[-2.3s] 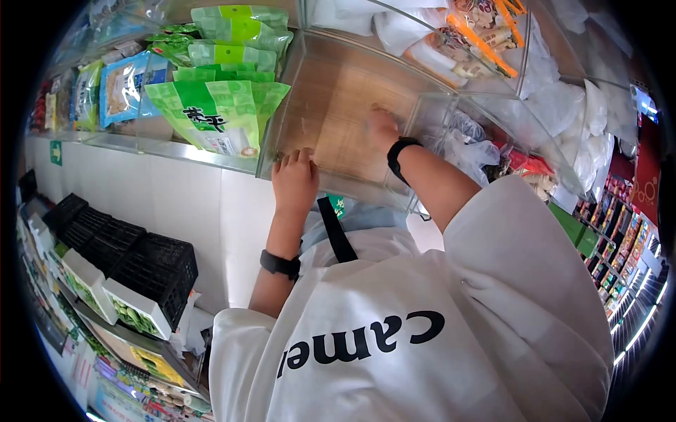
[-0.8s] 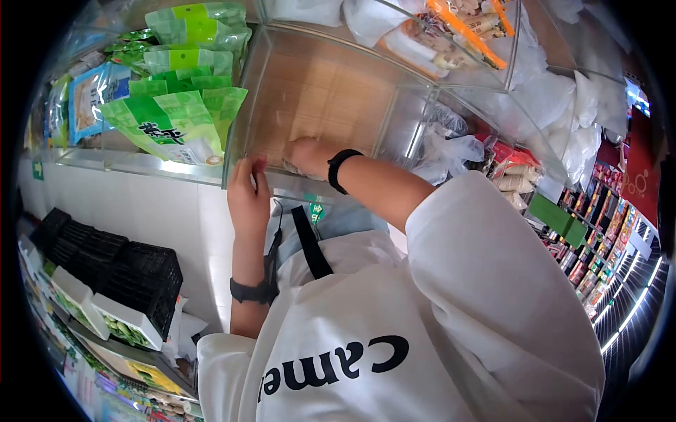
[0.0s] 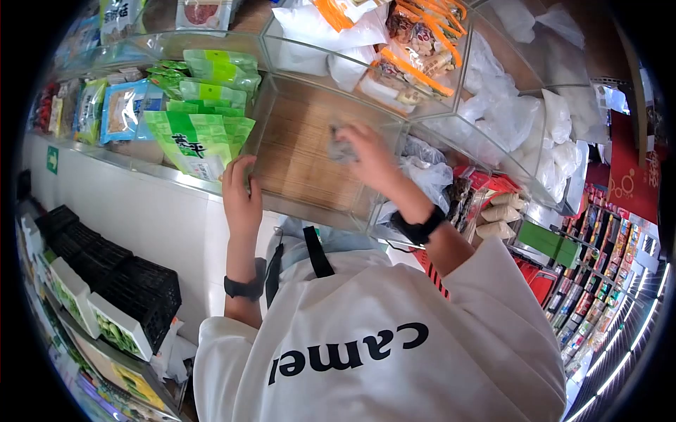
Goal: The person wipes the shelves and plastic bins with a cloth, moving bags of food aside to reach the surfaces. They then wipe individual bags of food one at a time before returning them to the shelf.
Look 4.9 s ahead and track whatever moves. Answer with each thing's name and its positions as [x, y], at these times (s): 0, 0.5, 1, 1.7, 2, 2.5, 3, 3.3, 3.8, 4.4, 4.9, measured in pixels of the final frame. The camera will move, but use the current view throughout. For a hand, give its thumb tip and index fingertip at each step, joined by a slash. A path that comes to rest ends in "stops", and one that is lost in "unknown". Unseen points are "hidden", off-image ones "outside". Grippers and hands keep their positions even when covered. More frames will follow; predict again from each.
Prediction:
gray cleaning cloth: [340, 145] [402, 149] [416, 159] stops
bright green checkered food bag: [199, 145] [199, 145] [200, 148] [183, 168] [136, 159] [309, 115] [293, 96] [287, 105] [256, 131] stops
bright green checkered food bag: [204, 108] [204, 108] [204, 108] [204, 108] [204, 108] [204, 108] [204, 108] [204, 108] [204, 108] [185, 164] [260, 138]
left hand: [250, 175]/[252, 157] [199, 161]/[176, 138] [172, 159]/[145, 144] [161, 162]/[161, 156] [116, 147]/[120, 136] [267, 88]/[272, 82] [271, 81]/[257, 56] [275, 94]/[250, 56] [208, 134]/[195, 107] [156, 146]/[153, 142] [217, 102]/[206, 95]
right hand: [356, 154]/[343, 139] [404, 169]/[386, 148] [394, 176]/[380, 159] [211, 167]/[224, 138] [230, 132]/[243, 101] [351, 118]/[358, 114] [335, 94]/[345, 85] [332, 99]/[346, 90] [300, 137]/[318, 123] [219, 154]/[224, 146] [358, 109]/[354, 105]

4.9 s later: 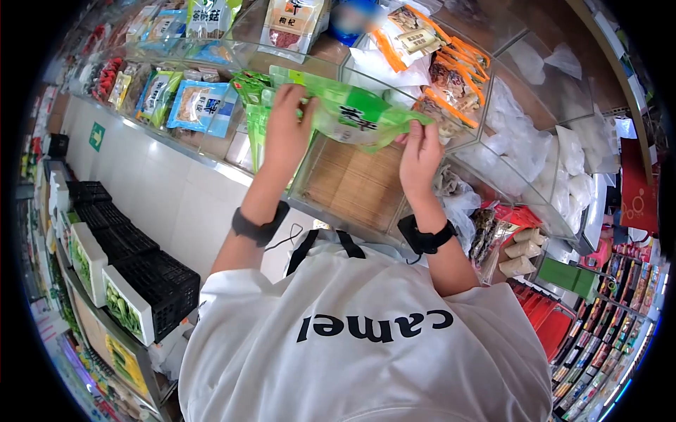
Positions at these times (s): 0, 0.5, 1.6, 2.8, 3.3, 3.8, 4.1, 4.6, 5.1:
bright green checkered food bag: [260, 137] [260, 137] [274, 144] [336, 144] [358, 139] [356, 129] [355, 133] [354, 121] [354, 121]
left hand: [316, 100]/[308, 94] [335, 110]/[331, 107] [255, 132]/[247, 120] [318, 114]/[318, 112] [338, 124]/[335, 122] [335, 117]/[328, 102] [337, 121]/[325, 95] [257, 130]/[241, 119] [242, 127]/[234, 122]
right hand: [410, 120]/[407, 118] [394, 134]/[394, 135] [298, 149]/[312, 125] [400, 138]/[404, 133] [404, 143]/[407, 141] [393, 133]/[397, 129] [390, 133]/[400, 131] [297, 153]/[300, 126] [287, 142]/[296, 137]

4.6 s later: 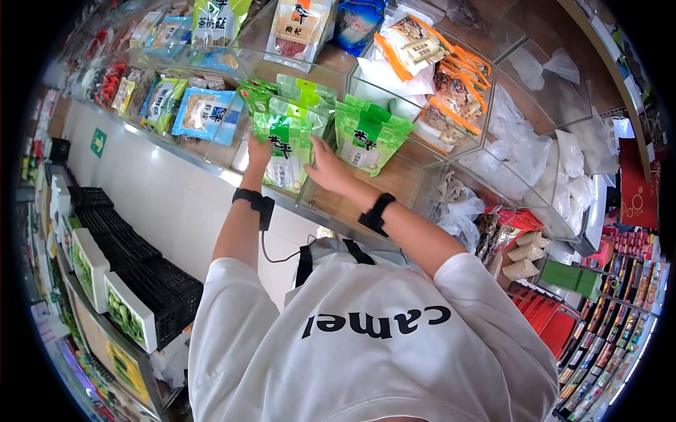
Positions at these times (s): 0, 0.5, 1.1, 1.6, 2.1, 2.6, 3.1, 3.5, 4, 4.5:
bright green checkered food bag: [282, 150] [272, 144] [380, 153] [364, 157] [359, 150] stops
pale green translucent food bag: [296, 112] [296, 112] [296, 112] [296, 112] [296, 112] [292, 138] [284, 136] [279, 122] [439, 182] [434, 171]
left hand: [264, 138]/[248, 127] [251, 135]/[242, 129] [338, 138]/[335, 121] [332, 151]/[331, 130] [329, 150]/[322, 126] [275, 128]/[260, 113] [268, 133]/[260, 127] [245, 126]/[239, 119] [399, 185]/[400, 163] [420, 185]/[406, 149]
right hand: [306, 161]/[309, 134] [297, 150]/[305, 145] [414, 158]/[414, 151] [388, 160]/[391, 161] [384, 151]/[392, 147] [317, 154]/[325, 129] [307, 152]/[306, 140] [330, 150]/[325, 138] [466, 194]/[473, 189] [455, 191]/[460, 184]

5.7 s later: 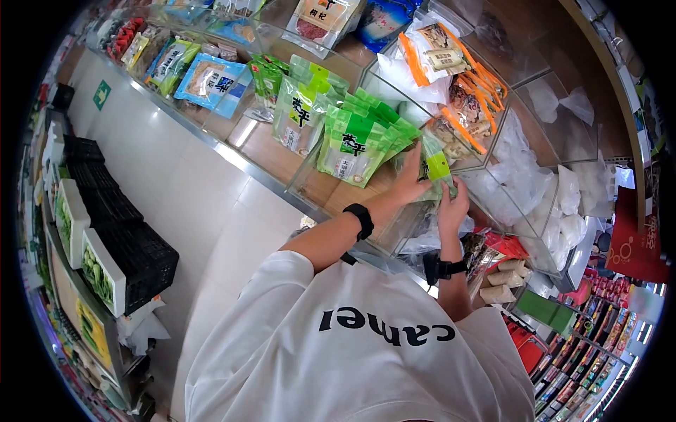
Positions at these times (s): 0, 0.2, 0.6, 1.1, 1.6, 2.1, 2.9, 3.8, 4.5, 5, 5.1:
pale green translucent food bag: [429, 169] [426, 163] [429, 158] [426, 159] [445, 152] stops
pale green translucent food bag: [299, 115] [299, 115] [299, 115] [299, 115] [299, 115] [299, 115] [302, 114] [269, 102] [414, 183] [424, 177] [426, 176]
left hand: [430, 182]/[418, 139] [427, 179]/[412, 136] [426, 184]/[412, 140] [398, 200]/[404, 174] [346, 140]/[323, 112] [352, 137]/[339, 111] [295, 105]/[271, 88] [253, 93]/[248, 87] [389, 191]/[386, 162] [415, 186]/[411, 153] [415, 183]/[411, 149]
right hand: [446, 182]/[453, 177] [445, 175]/[451, 170] [451, 166]/[457, 165] [445, 163]/[451, 162] [375, 178]/[383, 167] [372, 165]/[376, 165] [358, 168]/[361, 163] [284, 140]/[289, 118] [427, 193]/[440, 205] [435, 188]/[441, 204] [438, 184]/[444, 201]

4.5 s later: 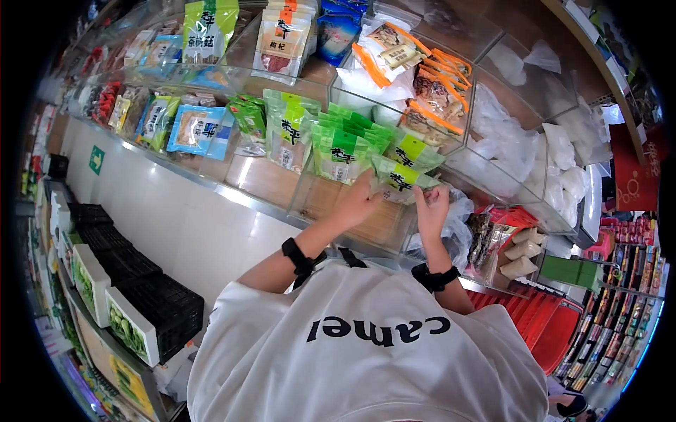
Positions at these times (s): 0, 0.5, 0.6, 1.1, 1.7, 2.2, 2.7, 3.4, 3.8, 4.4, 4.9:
pale green translucent food bag: [400, 179] [409, 172] [410, 170] [409, 172] [403, 167] [404, 164] stops
pale green translucent food bag: [289, 132] [289, 132] [289, 132] [289, 132] [289, 132] [289, 132] [289, 132] [287, 131] [286, 132] [266, 157] [235, 155]
left hand: [378, 193]/[369, 167] [401, 182]/[391, 152] [402, 179]/[391, 149] [400, 196]/[378, 159] [410, 199]/[385, 172] [412, 196]/[403, 178] [394, 204]/[396, 191] [278, 134]/[269, 122] [280, 134]/[267, 124] [254, 160]/[253, 155] [210, 159]/[209, 154]
right hand: [415, 186]/[431, 193] [424, 179]/[434, 193] [426, 175]/[437, 189] [427, 181]/[438, 195] [421, 179]/[432, 191] [427, 182]/[431, 179] [407, 188]/[407, 185] [305, 166]/[301, 148] [298, 123]/[295, 103] [283, 145]/[272, 132] [261, 150]/[252, 142]

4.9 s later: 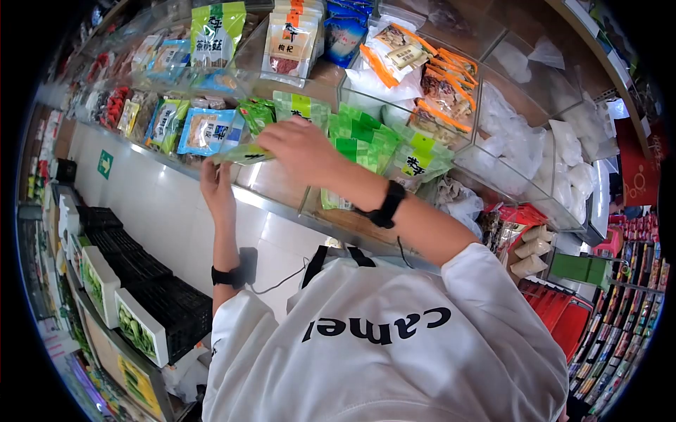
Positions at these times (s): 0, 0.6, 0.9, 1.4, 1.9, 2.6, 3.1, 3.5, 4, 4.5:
bright green checkered food bag: [338, 194] [338, 194] [338, 194] [338, 194] [327, 171] [334, 170] [344, 174] [347, 171] [348, 159] [349, 153]
pale green translucent food bag: [248, 154] [402, 183] [409, 184] [402, 177] [409, 174] stops
left hand: [222, 159]/[221, 154] [377, 176]/[379, 171] [400, 191]/[396, 169] [410, 184]/[394, 162] [373, 182]/[359, 165] [324, 160]/[318, 150] [335, 158]/[333, 143] [333, 155]/[328, 141] [331, 152]/[326, 139] [334, 151]/[327, 135]
right hand: [274, 149]/[265, 142] [424, 174]/[425, 164] [429, 177]/[426, 172] [418, 170]/[418, 165] [379, 167]/[373, 153] [362, 156]/[365, 156] [374, 150]/[376, 151] [371, 148]/[372, 143] [353, 194]/[350, 188] [355, 198]/[353, 189]

